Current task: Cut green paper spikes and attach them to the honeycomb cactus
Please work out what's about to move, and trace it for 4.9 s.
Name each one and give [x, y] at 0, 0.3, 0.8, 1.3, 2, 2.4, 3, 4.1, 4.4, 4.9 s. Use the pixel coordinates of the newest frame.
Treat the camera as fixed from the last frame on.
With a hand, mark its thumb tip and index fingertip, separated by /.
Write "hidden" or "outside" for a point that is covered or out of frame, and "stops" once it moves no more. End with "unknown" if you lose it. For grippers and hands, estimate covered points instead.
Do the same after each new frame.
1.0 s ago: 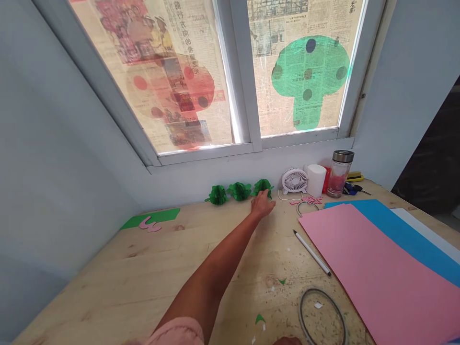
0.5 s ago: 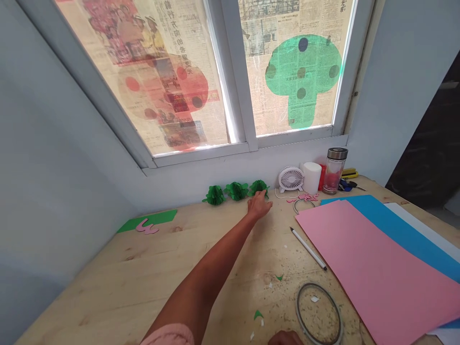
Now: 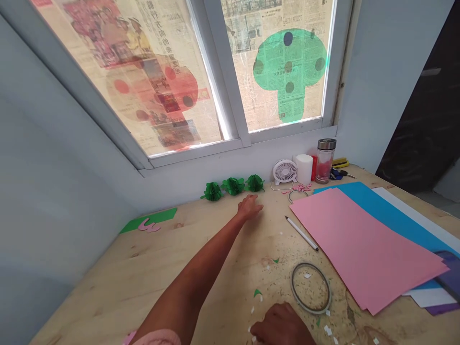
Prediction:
long green paper sheet: [150, 218] [150, 218] [150, 218] [150, 218] [150, 218] [146, 218] [167, 216] outside outside outside
left hand: [261, 205]/[258, 198] [262, 206]/[257, 195] [263, 201]/[257, 190] [262, 205]/[259, 194] [178, 227]/[175, 222] [175, 215]/[172, 213] [159, 220]/[160, 221] outside outside outside

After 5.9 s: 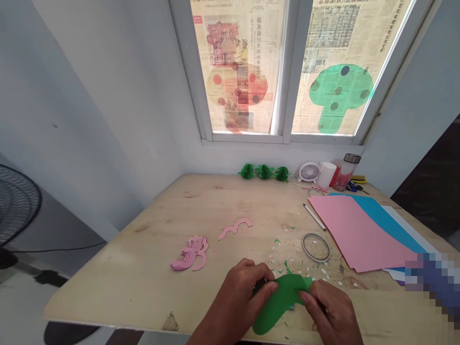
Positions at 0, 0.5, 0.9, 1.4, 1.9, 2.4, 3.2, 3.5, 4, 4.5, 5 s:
long green paper sheet: [280, 297] [240, 275] [235, 264] [238, 259] [248, 256] [254, 257] [257, 260] [256, 255] [258, 257] [260, 263] [261, 270]
blue-handled thread snips: [273, 290] [269, 288] [266, 282] [279, 269] [283, 259] [283, 258] [284, 255] stops
left hand: [273, 285]/[271, 296] [241, 257]/[238, 271] [240, 243]/[237, 254] [243, 240]/[239, 252] [250, 239]/[248, 247] [257, 242]/[256, 250] [261, 243]/[259, 251] [259, 238]/[257, 245] [261, 241]/[260, 248] [265, 245]/[263, 253] [270, 251]/[267, 262]
right hand: [303, 295]/[314, 319] [276, 289]/[275, 281] [274, 290]/[275, 286] [281, 274]/[285, 281] [291, 261]/[279, 274] [287, 255]/[276, 269] [289, 255]/[280, 269] [289, 257]/[278, 272] [288, 258]/[279, 273] [288, 260]/[295, 282] [287, 260]/[291, 282]

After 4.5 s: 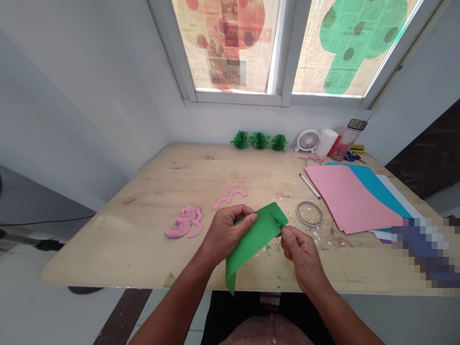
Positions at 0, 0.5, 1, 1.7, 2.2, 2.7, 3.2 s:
long green paper sheet: [254, 237] [256, 244] [252, 248] [250, 243] [252, 247] [250, 246] [236, 201]
blue-handled thread snips: [279, 226] [279, 225] [276, 224] [274, 226] [274, 222] [272, 220] [276, 217]
left hand: [260, 217]/[258, 223] [265, 222]/[262, 232] [264, 224]/[261, 235] [261, 221]/[258, 229] [264, 223]/[262, 233] [263, 224]/[260, 234] [237, 190]/[237, 192]
right hand: [283, 229]/[290, 248] [283, 230]/[285, 249] [280, 228]/[281, 246] [280, 232]/[283, 251] [278, 226]/[282, 245] [275, 224]/[274, 241] [281, 222]/[273, 233]

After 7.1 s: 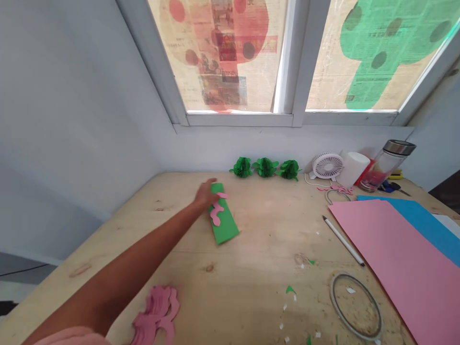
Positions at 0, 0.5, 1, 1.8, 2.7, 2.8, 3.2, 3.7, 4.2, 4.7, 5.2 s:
long green paper sheet: [224, 217] [190, 180] [188, 189] stops
wavy pink paper strip: [218, 208] [183, 178] [182, 185] [179, 210] stops
left hand: [219, 196]/[218, 181] [173, 174]/[153, 170] [196, 202]/[195, 193] outside outside outside outside outside outside outside outside

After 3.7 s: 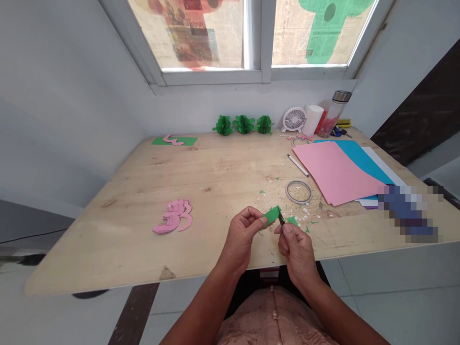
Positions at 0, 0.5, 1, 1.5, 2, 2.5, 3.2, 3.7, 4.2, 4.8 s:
blue-handled thread snips: [282, 221] [275, 221] [275, 218] [274, 218] [274, 218] [273, 219] [281, 208] [275, 216] stops
small green paper piece: [272, 216] [260, 209] [260, 210] [260, 208] [259, 207] [259, 205] [270, 216] [263, 203] [268, 207] [269, 209]
left hand: [269, 218]/[262, 221] [261, 205]/[254, 208] [268, 210]/[264, 210] [269, 209]/[263, 211] [268, 209]/[265, 210] [266, 207]/[261, 211] [276, 228]/[272, 227] [266, 209]/[264, 215] [271, 211]/[270, 217] [274, 211]/[269, 218]
right hand: [286, 224]/[277, 234] [280, 225]/[272, 235] [279, 223]/[271, 233] [279, 221]/[271, 232] [278, 223]/[271, 233] [277, 225]/[270, 236] [272, 213]/[274, 218] [280, 214]/[269, 223] [279, 217]/[276, 231] [280, 216]/[275, 231]

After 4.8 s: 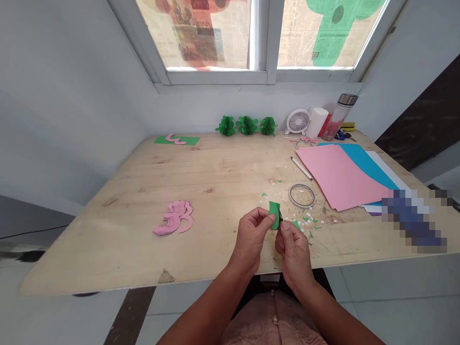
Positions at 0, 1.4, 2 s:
blue-handled thread snips: [280, 219] [286, 207] [279, 217]
left hand: [279, 217]/[274, 223] [257, 227]/[265, 211] [267, 212]/[264, 214]
right hand: [284, 222]/[279, 237] [276, 213]/[282, 222] [284, 214]/[274, 225]

